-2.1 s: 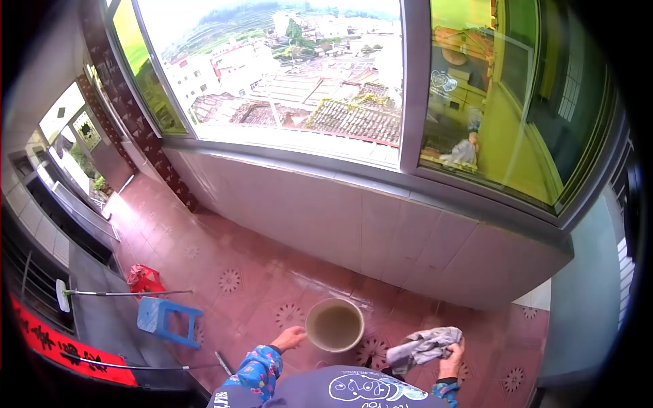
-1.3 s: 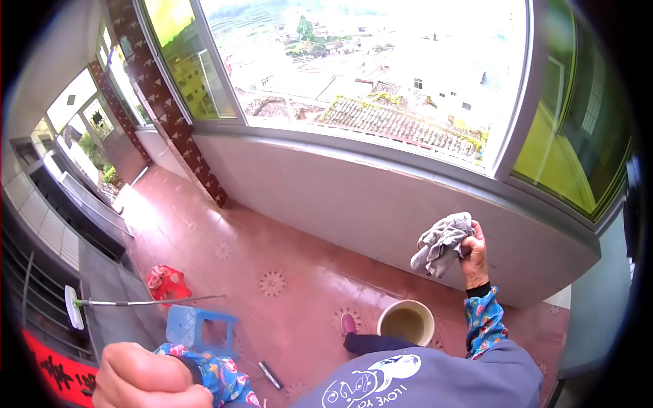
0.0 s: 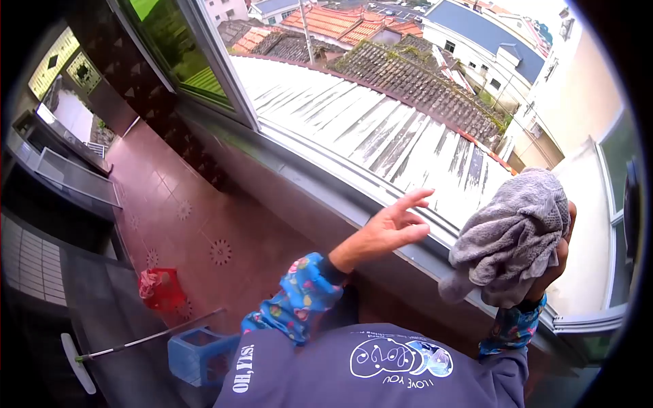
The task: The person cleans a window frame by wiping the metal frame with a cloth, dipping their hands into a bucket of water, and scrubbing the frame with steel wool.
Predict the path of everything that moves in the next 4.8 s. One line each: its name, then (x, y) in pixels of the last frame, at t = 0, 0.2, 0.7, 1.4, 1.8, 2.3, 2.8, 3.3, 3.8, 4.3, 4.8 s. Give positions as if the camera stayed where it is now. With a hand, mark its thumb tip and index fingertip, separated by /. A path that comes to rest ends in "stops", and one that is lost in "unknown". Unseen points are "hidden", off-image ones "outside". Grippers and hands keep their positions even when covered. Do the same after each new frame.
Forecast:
gray cloth: (510, 237) (454, 171) (372, 80) (321, 162) (312, 149) (295, 150) (305, 153) (323, 148) (349, 125) (330, 126) (368, 115)
left hand: (424, 230)/(431, 191) (418, 166)/(427, 152) (286, 29)/(292, 14) (301, 151)/(297, 140) (298, 150)/(298, 143) (292, 142)/(290, 135) (301, 150)/(301, 143) (319, 157)/(313, 145) (336, 145)/(336, 127) (321, 104)/(319, 96) (360, 159)/(355, 135)
right hand: (561, 242)/(559, 198) (505, 187)/(498, 157) (430, 112)/(422, 86) (327, 129)/(324, 131) (287, 116)/(289, 115) (260, 124)/(269, 125) (278, 135)/(289, 137) (320, 125)/(332, 131) (367, 106)/(364, 101) (344, 150)/(347, 136) (374, 70)/(370, 75)

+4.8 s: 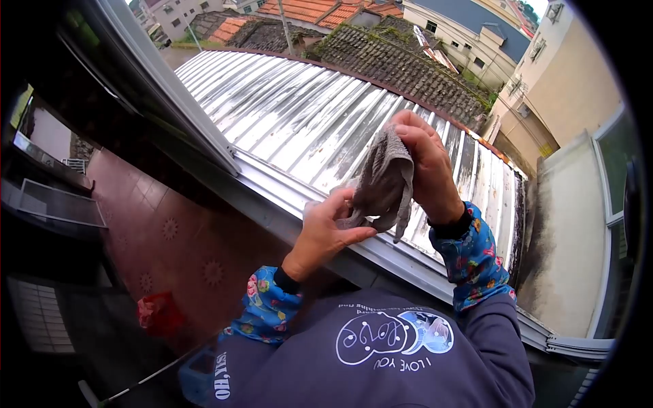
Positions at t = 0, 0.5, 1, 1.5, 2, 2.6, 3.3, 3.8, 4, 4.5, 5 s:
gray cloth: (384, 184) (379, 205) (299, 183) (300, 207) (303, 209) (306, 211) (327, 209) (409, 269) (422, 279) (345, 227) (356, 212)
left hand: (370, 231)/(363, 197) (385, 225)/(388, 196) (295, 189)/(313, 177) (268, 188)/(285, 178) (270, 188)/(288, 178) (270, 187)/(286, 177) (308, 201)/(329, 191) (427, 270)/(430, 275) (443, 288)/(439, 290) (328, 206)/(343, 201) (373, 223)/(385, 218)
right hand: (399, 126)/(392, 132) (370, 198)/(356, 151) (250, 133)/(252, 130) (240, 161)/(239, 158) (242, 158)/(240, 158) (247, 162)/(246, 159) (276, 175)/(278, 177) (387, 236)/(381, 233) (412, 249)/(405, 248) (283, 176)/(285, 172) (309, 179)/(310, 174)

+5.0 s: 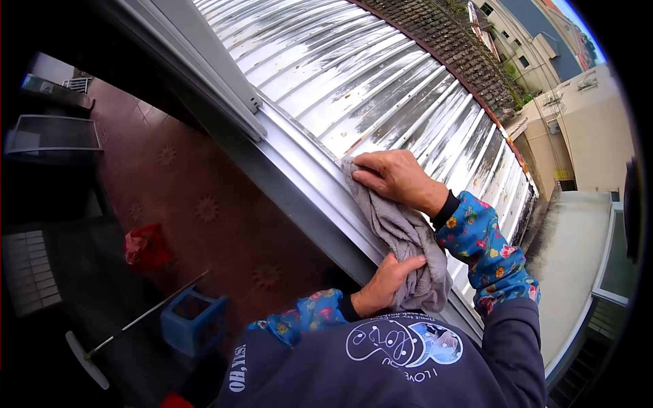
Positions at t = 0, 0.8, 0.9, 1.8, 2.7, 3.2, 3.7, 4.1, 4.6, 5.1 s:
gray cloth: (406, 237) (411, 272) (418, 290) (361, 243) (363, 268) (368, 266) (423, 303) (458, 342) (469, 367) (439, 307)
left hand: (420, 256)/(432, 250) (444, 287)/(443, 272) (450, 307)/(448, 290) (363, 240)/(375, 226) (343, 235)/(357, 224) (367, 247)/(377, 236) (439, 315)/(448, 302) (471, 355)/(479, 342) (466, 382)/(471, 368) (447, 318)/(454, 302)
right hand: (358, 175)/(360, 166) (381, 235)/(373, 227) (401, 258)/(391, 248) (284, 162)/(270, 159) (273, 156)/(271, 149) (295, 177)/(285, 168) (376, 250)/(357, 232) (437, 313)/(425, 299) (465, 340)/(456, 330) (427, 247)/(423, 232)

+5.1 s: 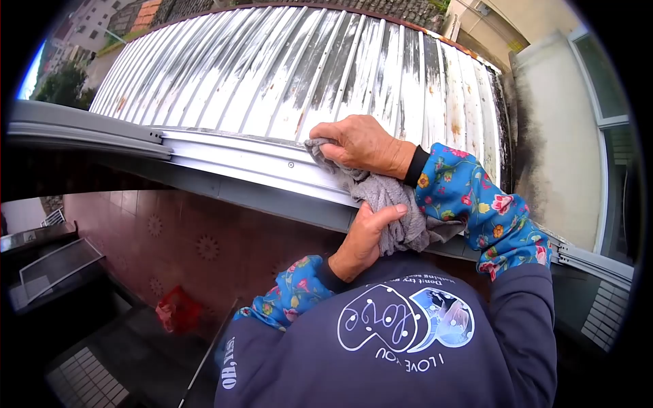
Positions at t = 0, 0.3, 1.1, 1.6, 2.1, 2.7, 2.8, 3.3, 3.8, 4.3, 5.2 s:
gray cloth: (388, 202) (373, 221) (421, 228) (453, 231) (452, 224) (455, 222) (455, 224) (452, 228) stops
left hand: (402, 207)/(407, 188) (361, 194)/(374, 185) (433, 225)/(441, 220) (456, 243)/(448, 245) (455, 236)/(448, 246) (458, 229)/(451, 240) (455, 234)/(447, 243) (451, 238)/(444, 246) (449, 242)/(442, 248) (453, 237)/(444, 249) (454, 235)/(449, 245)
right hand: (327, 148)/(319, 139) (301, 168)/(304, 160) (385, 183)/(373, 174) (422, 196)/(413, 185) (415, 188)/(414, 184) (415, 187)/(416, 185) (416, 187)/(416, 185) (414, 188)/(415, 187) (414, 190)/(414, 188) (413, 185)/(413, 187) (416, 184)/(414, 186)

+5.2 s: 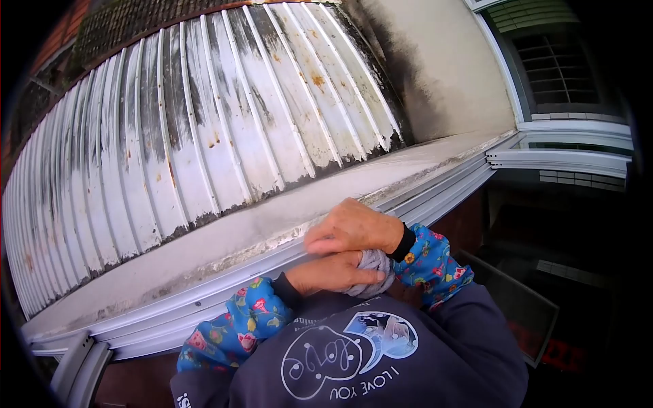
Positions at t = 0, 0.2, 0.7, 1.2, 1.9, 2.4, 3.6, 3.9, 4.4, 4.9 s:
gray cloth: (374, 268) (374, 269) (374, 269) (373, 266) (371, 255) (375, 260) (369, 268) (367, 259) (364, 253) (359, 253)
left hand: (382, 277)/(381, 274) (382, 278)/(382, 277) (383, 278)/(385, 274) (383, 277)/(371, 276) (382, 271)/(370, 281) (383, 275)/(382, 269) (387, 272)/(378, 263) (383, 269)/(379, 247) (382, 260)/(365, 236) (373, 258)/(359, 229)
right hand: (316, 249)/(316, 245) (316, 250)/(317, 247) (315, 251)/(314, 246) (313, 247)/(317, 244) (312, 247)/(316, 241) (314, 251)/(317, 244) (314, 258)/(310, 246) (315, 246)/(314, 225) (311, 245)/(308, 222) (310, 251)/(308, 232)

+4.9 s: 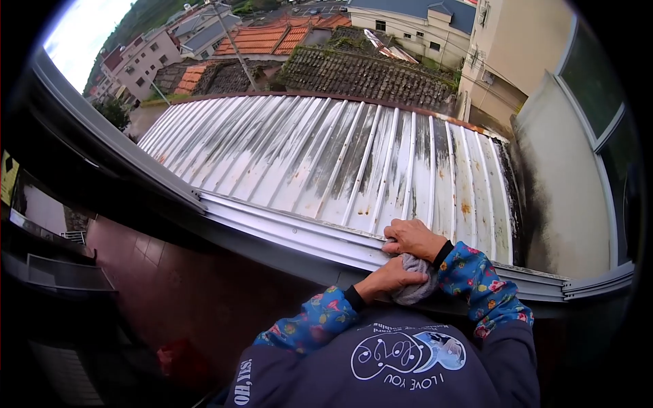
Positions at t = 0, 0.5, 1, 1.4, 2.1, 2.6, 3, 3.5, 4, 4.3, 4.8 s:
gray cloth: (416, 275) (419, 272) (417, 274) (417, 275) (432, 281) (400, 274) (399, 272) (384, 266) (347, 264) (346, 262) (293, 255)
left hand: (424, 279)/(426, 263) (422, 278)/(422, 263) (422, 275)/(419, 263) (422, 274)/(420, 262) (438, 285)/(439, 277) (405, 272)/(406, 263) (402, 270)/(403, 260) (383, 261)/(389, 250) (342, 255)/(346, 244) (340, 254)/(346, 243) (285, 245)/(288, 235)
right hand: (386, 249)/(393, 239) (395, 252)/(390, 247) (392, 248)/(384, 246) (389, 248)/(385, 245) (411, 253)/(409, 246) (366, 238)/(365, 232) (361, 241)/(358, 234) (348, 231)/(345, 226) (297, 227)/(297, 222) (307, 227)/(299, 221) (233, 205)/(232, 203)

